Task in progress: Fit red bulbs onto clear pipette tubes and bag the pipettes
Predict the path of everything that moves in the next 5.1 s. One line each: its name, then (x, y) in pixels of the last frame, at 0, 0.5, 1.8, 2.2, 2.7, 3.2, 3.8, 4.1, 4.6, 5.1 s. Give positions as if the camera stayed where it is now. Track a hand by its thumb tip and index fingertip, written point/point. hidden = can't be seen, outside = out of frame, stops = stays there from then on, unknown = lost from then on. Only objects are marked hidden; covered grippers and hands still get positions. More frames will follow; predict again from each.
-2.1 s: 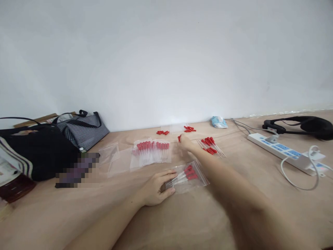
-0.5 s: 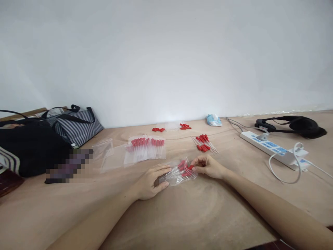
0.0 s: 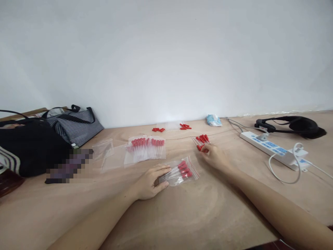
clear zip bag: (180, 172) (180, 172) (179, 171) (178, 171) (179, 171) (172, 176) (140, 149) (131, 155) (126, 159) (126, 159)
pipette with red bulb: (207, 149) (211, 143) (186, 166) (180, 168) hidden hidden hidden hidden hidden hidden
left hand: (168, 184)/(173, 170) (167, 184)/(172, 170) (166, 183)/(172, 169) (166, 183)/(172, 169) (166, 184)/(172, 169) (176, 169)/(171, 153) (150, 143)/(144, 138) (147, 142)/(140, 136) (110, 155)/(103, 152) (97, 151)/(96, 151)
right hand: (200, 154)/(201, 155) (208, 144)/(208, 144) (195, 162)/(195, 162) (186, 166)/(187, 168) (187, 163)/(190, 170) (186, 171)/(183, 160) (188, 166)/(186, 159) (188, 166)/(186, 160) (181, 155)/(175, 154) (168, 143)/(165, 143)

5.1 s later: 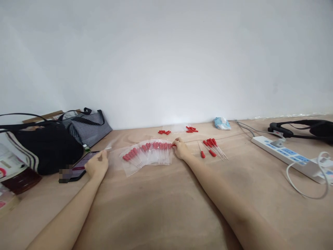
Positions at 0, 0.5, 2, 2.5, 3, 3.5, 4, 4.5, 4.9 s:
clear zip bag: (108, 149) (176, 170) (192, 172) (190, 176) (191, 178) (192, 180) (189, 178) stops
pipette with red bulb: (180, 144) (203, 153) (200, 170) (197, 175) (193, 184) (189, 182) stops
pipette with red bulb: (201, 150) (201, 150) (201, 150) (201, 150) (201, 150) (202, 150) (217, 160) (203, 168) (187, 177)
left hand: (106, 152)/(105, 151) (161, 181)/(168, 181) (184, 182)/(184, 168) (175, 180)/(178, 167) (181, 189)/(183, 177) (176, 188)/(179, 179) (173, 187)/(176, 177) (173, 186)/(175, 172) (173, 186)/(176, 173)
right hand: (175, 146)/(172, 146) (207, 154)/(206, 149) (204, 168)/(207, 166) (204, 173)/(204, 170) (202, 181)/(198, 184) (201, 154)/(204, 156) (227, 159)/(225, 160) (210, 167)/(210, 169) (198, 169)/(192, 163)

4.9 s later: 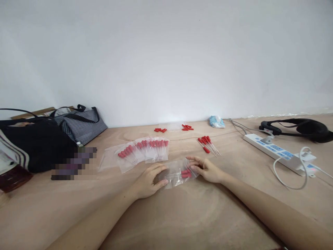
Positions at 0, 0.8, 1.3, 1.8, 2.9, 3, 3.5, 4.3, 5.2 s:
pipette with red bulb: (203, 147) (206, 150) (198, 158) (181, 167) hidden hidden hidden hidden hidden
pipette with red bulb: hidden hidden (212, 143) (212, 143) (213, 143) (214, 138) (208, 154) (205, 158) (186, 163)
right hand: (191, 165)/(185, 159) (214, 143)/(214, 145) (206, 151)/(206, 151) (188, 163)/(187, 163) (215, 145)/(214, 142) (216, 142)/(214, 139) (206, 145)/(208, 150) (207, 159)/(205, 160) (194, 158)/(194, 157)

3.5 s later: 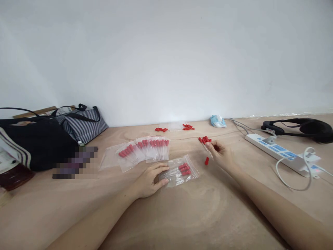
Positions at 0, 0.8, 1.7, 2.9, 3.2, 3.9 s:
pipette with red bulb: (209, 154) (207, 158) (187, 163) (180, 167) (180, 169) (179, 170)
right hand: (207, 144)/(209, 150) (208, 159)/(206, 160) (195, 158)/(195, 156) (187, 166)/(189, 166) (187, 165)/(189, 167) (187, 168)/(190, 170)

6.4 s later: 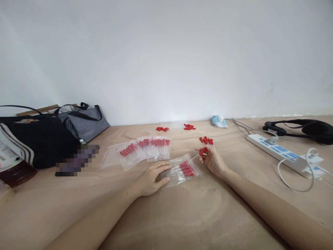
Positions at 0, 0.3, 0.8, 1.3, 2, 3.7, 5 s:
clear zip bag: (181, 170) (181, 170) (179, 170) (180, 170) (179, 169) (180, 145) (180, 145)
clear zip bag: (112, 156) (112, 156) (112, 156) (112, 156) (112, 156) (108, 139) (182, 175)
pipette with red bulb: (197, 156) (186, 162) (178, 166) hidden hidden hidden hidden
pipette with red bulb: hidden (213, 146) (213, 146) (213, 146) (213, 146) (212, 146) (202, 158)
left hand: (169, 179)/(174, 168) (169, 179)/(173, 167) (169, 179)/(173, 167) (169, 179)/(173, 167) (169, 181)/(175, 169) (102, 137)/(97, 132) (167, 184)/(176, 172)
right hand: (205, 145)/(198, 152) (195, 155)/(196, 154) (187, 160)/(189, 162) (188, 167)/(187, 164) (189, 157)/(190, 165) (208, 150)/(207, 148) (201, 154)/(205, 142)

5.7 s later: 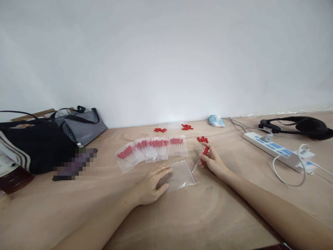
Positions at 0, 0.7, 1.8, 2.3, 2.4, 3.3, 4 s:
pipette with red bulb: (200, 158) (192, 162) (179, 177) stops
pipette with red bulb: hidden (209, 145) (209, 145) (209, 145) (209, 145) (210, 142) (201, 154)
pipette with red bulb: hidden (206, 144) (206, 144) (206, 144) (206, 144) (206, 144) (221, 147)
right hand: (200, 154)/(202, 143) (196, 156)/(195, 152) (186, 176)/(183, 174) (188, 168)/(190, 172) (188, 168)/(191, 170) (206, 141)/(208, 139) (202, 151)/(207, 148)

